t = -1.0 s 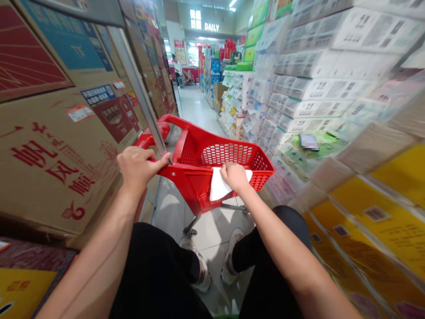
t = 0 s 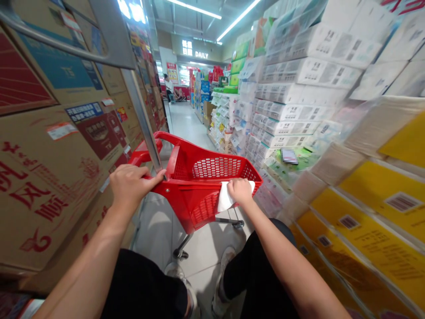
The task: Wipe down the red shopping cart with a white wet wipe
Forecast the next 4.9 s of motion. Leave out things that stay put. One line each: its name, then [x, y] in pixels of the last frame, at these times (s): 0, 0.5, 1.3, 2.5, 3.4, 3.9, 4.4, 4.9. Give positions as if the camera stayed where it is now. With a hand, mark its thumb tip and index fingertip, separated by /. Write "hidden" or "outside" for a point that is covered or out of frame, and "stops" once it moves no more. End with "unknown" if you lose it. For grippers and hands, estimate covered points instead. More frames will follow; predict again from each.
white wet wipe: [230, 194] [199, 196] [203, 195] [184, 198] [183, 199] [229, 194] [191, 192] [238, 193]
left hand: [162, 171]/[147, 179] [163, 170]/[151, 179] [170, 170]/[157, 178] [164, 172]/[149, 181] [161, 171]/[148, 181] [155, 168]/[143, 177] [169, 166]/[156, 176] [166, 166]/[153, 176]
right hand: [231, 181]/[232, 187] [201, 181]/[201, 187] [206, 179]/[206, 185] [186, 183]/[191, 187] [183, 184]/[187, 187] [230, 188]/[230, 187] [194, 183]/[192, 180] [237, 183]/[239, 186]

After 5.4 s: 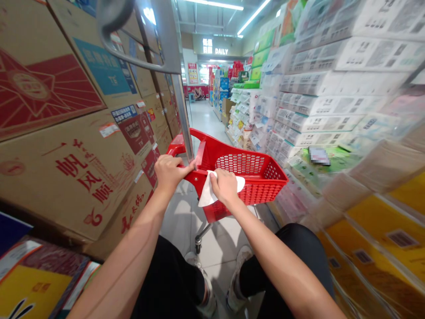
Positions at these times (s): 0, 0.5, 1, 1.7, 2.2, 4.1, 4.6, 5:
red shopping cart: [226, 173] [222, 178] [223, 173] [216, 176] [202, 175] [211, 173] stops
white wet wipe: [212, 189] [263, 193] [219, 190] [248, 196] [223, 209] [218, 215] [217, 208] [227, 209]
left hand: [192, 162]/[181, 170] [184, 160]/[173, 168] [181, 160]/[171, 168] [197, 175]/[191, 171] [204, 183]/[202, 189] [200, 184]/[190, 167] unknown
right hand: [212, 175]/[216, 178] [263, 181]/[264, 187] [217, 178]/[221, 182] [250, 185]/[252, 190] [222, 203]/[227, 204] [216, 202]/[222, 205] [204, 206]/[208, 206] [229, 198]/[232, 201]

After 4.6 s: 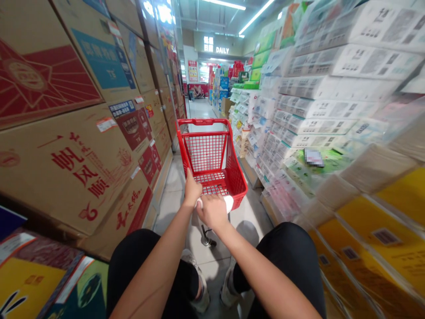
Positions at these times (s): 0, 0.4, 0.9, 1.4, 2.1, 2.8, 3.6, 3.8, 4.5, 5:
white wet wipe: [214, 206] [224, 207] [211, 209] [214, 206] [215, 203] [216, 210] [210, 207] [206, 206] [219, 207] [218, 210]
right hand: [200, 203]/[204, 204] [225, 196]/[228, 199] [212, 202]/[216, 204] [210, 200]/[214, 203] [203, 200]/[207, 202] [215, 197]/[217, 200] [209, 199]/[212, 201] [200, 203]/[204, 203] [215, 203]/[218, 201] [219, 204]/[225, 203]

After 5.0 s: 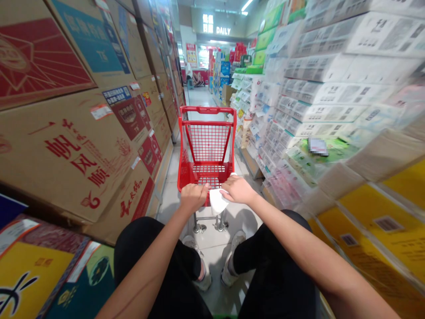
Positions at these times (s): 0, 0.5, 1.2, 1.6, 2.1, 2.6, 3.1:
red shopping cart: [207, 158] [208, 159] [221, 158] [221, 163] [225, 161] [225, 162] [229, 162]
white wet wipe: [219, 198] [193, 205] [208, 196] [230, 183] [212, 188] [243, 173] [223, 186]
left hand: [207, 187]/[204, 191] [186, 186]/[184, 193] [194, 184]/[195, 188] [202, 189]/[200, 190] [197, 187]/[197, 192] [199, 180]/[194, 189] [196, 182]/[192, 188]
right hand: [219, 193]/[225, 192] [195, 201]/[202, 199] [213, 179]/[218, 181] [230, 170]/[230, 171] [199, 185]/[205, 186] [234, 164]/[238, 168] [217, 176]/[222, 178]

